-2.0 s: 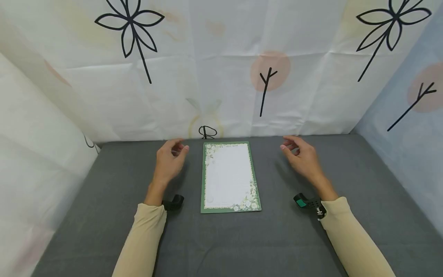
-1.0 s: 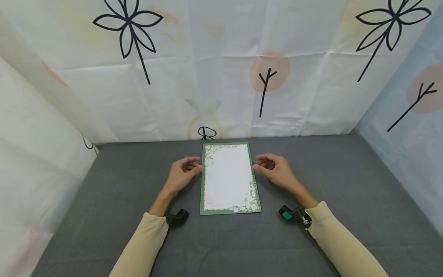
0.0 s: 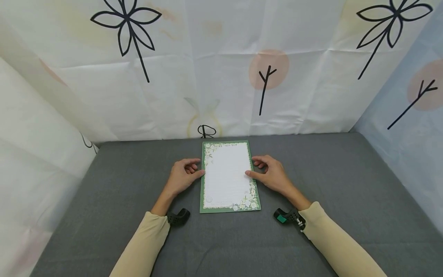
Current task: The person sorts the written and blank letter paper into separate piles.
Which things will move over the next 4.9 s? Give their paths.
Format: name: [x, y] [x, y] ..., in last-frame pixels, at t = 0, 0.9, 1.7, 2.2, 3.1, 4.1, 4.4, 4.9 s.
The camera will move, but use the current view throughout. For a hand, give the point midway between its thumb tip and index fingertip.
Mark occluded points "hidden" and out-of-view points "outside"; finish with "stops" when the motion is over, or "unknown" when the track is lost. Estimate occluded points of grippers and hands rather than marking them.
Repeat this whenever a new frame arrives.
green-bordered floral letter paper: [228, 175] [229, 175] [229, 176] [229, 175] [228, 172] [220, 167] [207, 163] [185, 162]
left hand: [201, 167] [202, 169] [203, 169] [203, 166] [201, 168] [189, 165] [175, 162] [152, 158]
right hand: [249, 167] [250, 169] [250, 169] [250, 169] [251, 166] [247, 161] [234, 157] [211, 152]

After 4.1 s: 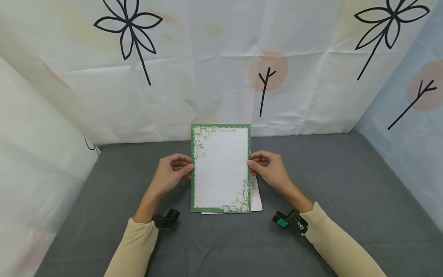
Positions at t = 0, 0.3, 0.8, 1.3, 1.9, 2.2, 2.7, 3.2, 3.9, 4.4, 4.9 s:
green-bordered floral letter paper: [221, 168] [208, 164] [186, 163] [174, 169] [168, 176] [167, 179] stops
left hand: [190, 166] [176, 164] [153, 159] [144, 163] [141, 169] [141, 171] [140, 173] [140, 174] [149, 166] [182, 161] [204, 161]
right hand: [248, 161] [235, 158] [212, 153] [197, 157] [189, 166] [188, 170] [188, 171] [188, 171] [192, 168] [219, 163] [246, 157]

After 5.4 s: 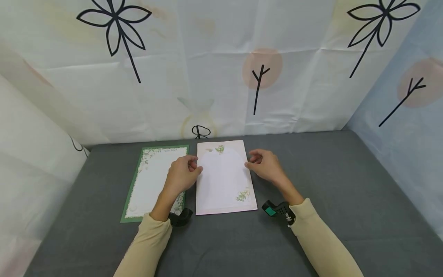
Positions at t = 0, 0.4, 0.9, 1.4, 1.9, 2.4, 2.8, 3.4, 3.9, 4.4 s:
pale pink paper with leaf sprigs: [224, 176] [224, 176] [224, 176] [223, 176] [224, 176] [224, 172] [228, 166] [247, 159] [266, 163] [279, 166]
left hand: [198, 164] [196, 167] [198, 171] [198, 172] [198, 169] [198, 167] [200, 161] [219, 155] [239, 157] [252, 160]
right hand: [247, 159] [245, 163] [244, 166] [245, 165] [245, 162] [247, 158] [254, 153] [273, 148] [290, 153] [302, 156]

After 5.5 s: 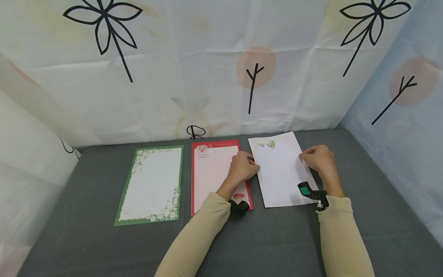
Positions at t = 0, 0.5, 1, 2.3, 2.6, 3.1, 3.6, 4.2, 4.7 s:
left hand: [255, 162] [253, 160] [244, 159] [202, 160] [197, 162] [193, 164] [192, 168] stops
right hand: [304, 157] [302, 154] [291, 151] [261, 154] [252, 157] [244, 160] [241, 164] stops

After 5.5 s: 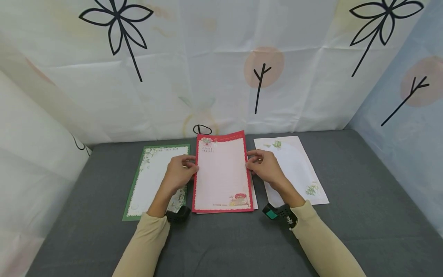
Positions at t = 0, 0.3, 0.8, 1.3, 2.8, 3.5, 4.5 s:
red-bordered letter paper: [222, 172] [218, 167] [201, 163] [180, 165] [158, 180] stops
left hand: [196, 164] [190, 162] [172, 158] [151, 159] [129, 173] stops
right hand: [246, 159] [243, 155] [227, 152] [205, 154] [184, 168] stops

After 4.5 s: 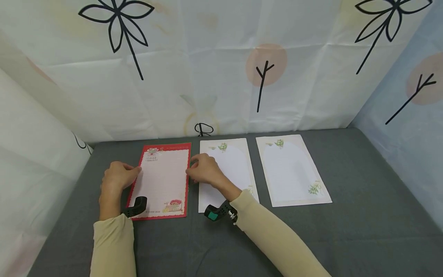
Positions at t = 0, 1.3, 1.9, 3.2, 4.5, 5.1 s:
cream paper with leaf sprigs: [228, 174] [228, 174] [228, 174] [226, 174] [240, 158] [267, 153]
left hand: [133, 172] [187, 158] [199, 163] [201, 167] [212, 153] [239, 145]
right hand: [187, 165] [239, 156] [249, 157] [247, 162] [266, 146] [293, 140]

